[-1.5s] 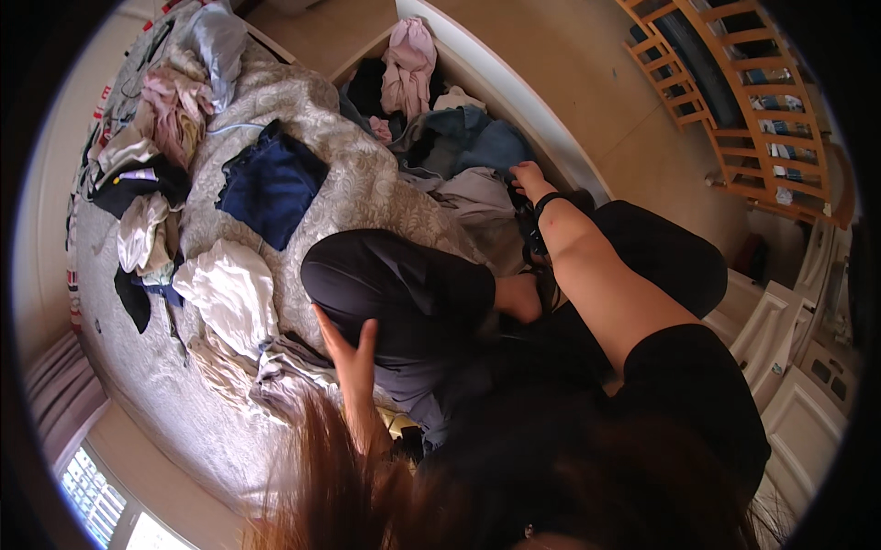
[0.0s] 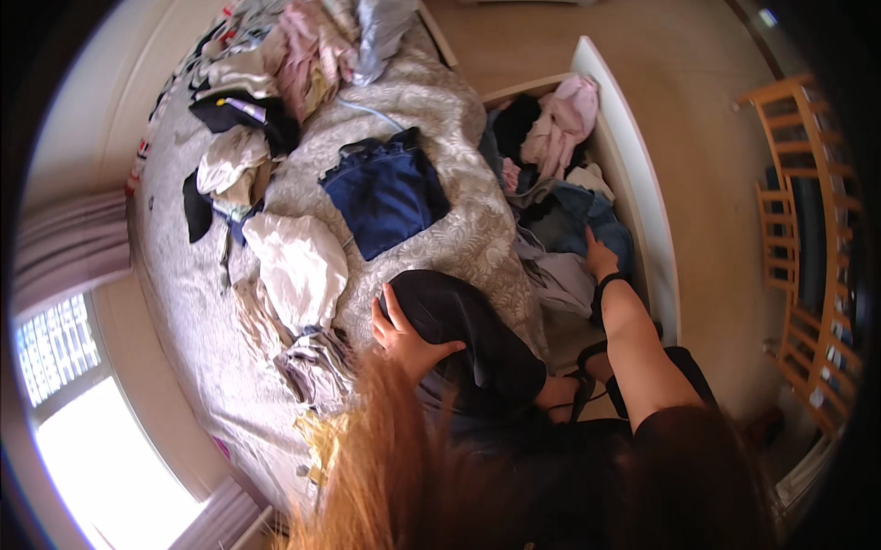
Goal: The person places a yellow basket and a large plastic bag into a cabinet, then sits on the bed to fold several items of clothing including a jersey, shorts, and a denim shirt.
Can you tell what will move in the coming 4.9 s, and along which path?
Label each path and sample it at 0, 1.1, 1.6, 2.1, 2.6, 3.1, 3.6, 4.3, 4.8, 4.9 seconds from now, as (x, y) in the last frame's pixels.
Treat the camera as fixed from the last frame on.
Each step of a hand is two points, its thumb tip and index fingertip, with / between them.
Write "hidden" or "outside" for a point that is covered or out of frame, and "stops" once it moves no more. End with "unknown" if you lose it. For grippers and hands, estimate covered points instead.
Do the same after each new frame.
blue denim shirt: (584, 223) hidden outside hidden hidden hidden hidden outside (382, 506) (376, 490)
left hand: (454, 358)/(373, 299) outside/(471, 539) (179, 537)/(145, 533) unknown

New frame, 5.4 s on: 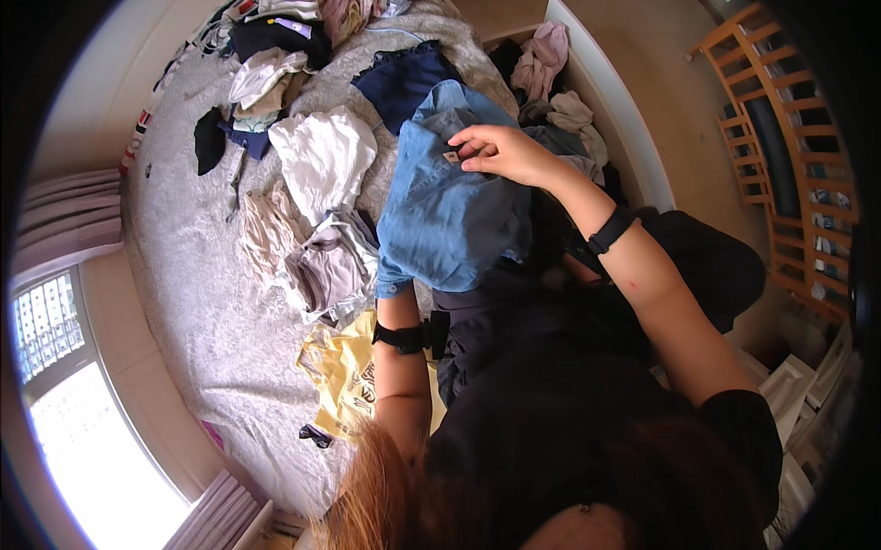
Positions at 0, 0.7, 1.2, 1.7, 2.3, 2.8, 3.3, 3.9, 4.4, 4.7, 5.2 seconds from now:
blue denim shirt: (447, 192) (441, 178) (451, 187) (456, 193) (474, 204) (468, 200) (464, 199) (463, 203) (463, 207) (461, 212) (461, 216)
left hand: (423, 223)/(418, 201) (445, 195)/(422, 167) (450, 215)/(417, 185) (458, 210)/(427, 178) (477, 214)/(449, 183) (462, 209)/(435, 182) (459, 210)/(436, 184) (470, 223)/(454, 196) (472, 227)/(461, 202) (474, 221)/(465, 197) (480, 209)/(476, 188)
right hand: (458, 176)/(448, 157) (466, 145)/(465, 128) (469, 175)/(456, 157) (497, 165)/(495, 141) (510, 205)/(513, 184) (511, 204)/(510, 174) (508, 186)/(508, 175) (509, 184)/(504, 178) (506, 178)/(503, 183) (501, 186)/(497, 194) (501, 185)/(495, 198)

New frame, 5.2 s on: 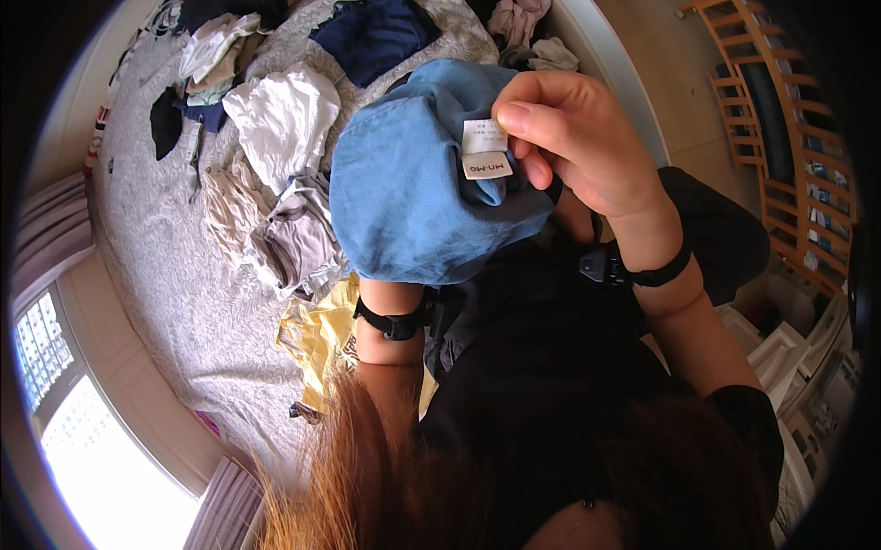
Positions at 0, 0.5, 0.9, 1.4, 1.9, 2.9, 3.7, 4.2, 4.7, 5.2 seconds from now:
blue denim shirt: (429, 172) (428, 172) (428, 171) (427, 173) (411, 168) (361, 184) (449, 98) (616, 82) (440, 126) (439, 140)
left hand: (455, 161)/(448, 135) (451, 159)/(447, 136) (431, 174)/(427, 154) (443, 204)/(443, 185) (441, 221)/(444, 203) (425, 229)/(403, 191) (312, 175)/(259, 147) (359, 146)/(302, 80) (540, 144)/(541, 92) (545, 195)/(544, 165)
right hand: (487, 122)/(477, 145) (502, 112)/(473, 122) (481, 131)/(477, 133) (483, 100)/(456, 114) (468, 137)/(464, 114) (461, 132)/(447, 119) unknown

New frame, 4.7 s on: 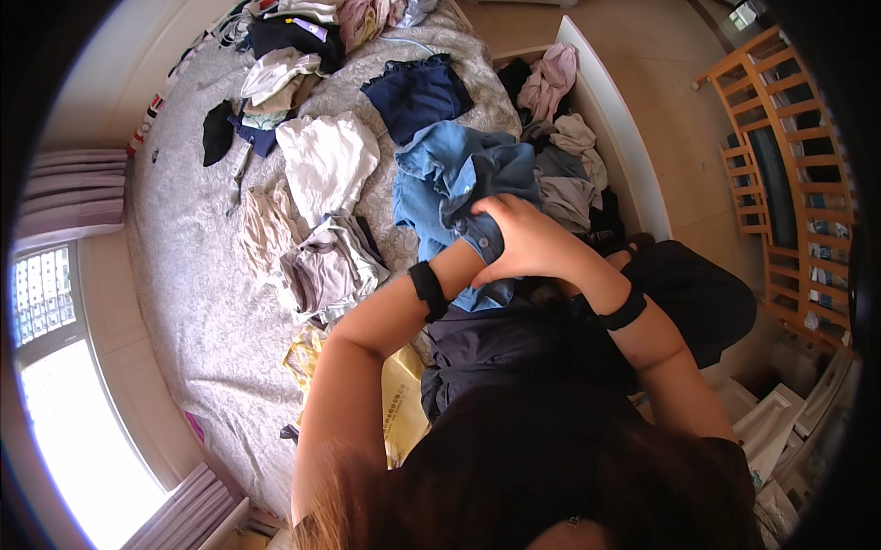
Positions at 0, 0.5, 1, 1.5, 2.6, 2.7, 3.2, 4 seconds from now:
blue denim shirt: (457, 192) (458, 203) (539, 191) (570, 158) (584, 143) (503, 138) (440, 141) (453, 144)
left hand: (523, 211)/(528, 173) (535, 253)/(537, 230) (497, 174)/(469, 123) (470, 130)/(469, 116) (257, 146)/(259, 78) (289, 92)/(244, 69) (437, 237)/(416, 201) (348, 221)/(345, 210)
right hand: (475, 289)/(474, 223) (478, 227)/(490, 183) (590, 128)/(566, 122) (679, 124)/(655, 95) (757, 45)/(740, 19) unknown

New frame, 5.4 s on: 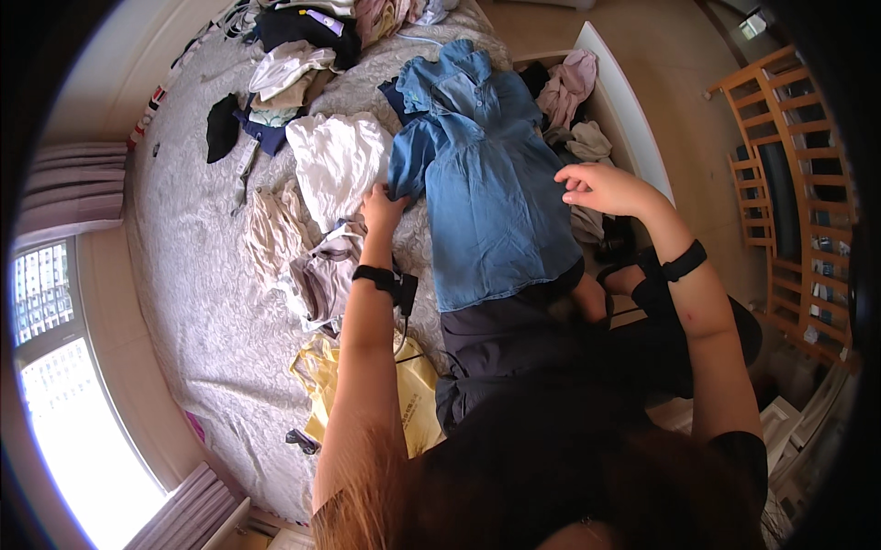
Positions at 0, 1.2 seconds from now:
blue denim shirt: (482, 179) (480, 157)
left hand: (395, 207)/(380, 197) (310, 207)/(306, 194)
right hand: (565, 209)/(558, 191) (456, 49)/(477, 70)

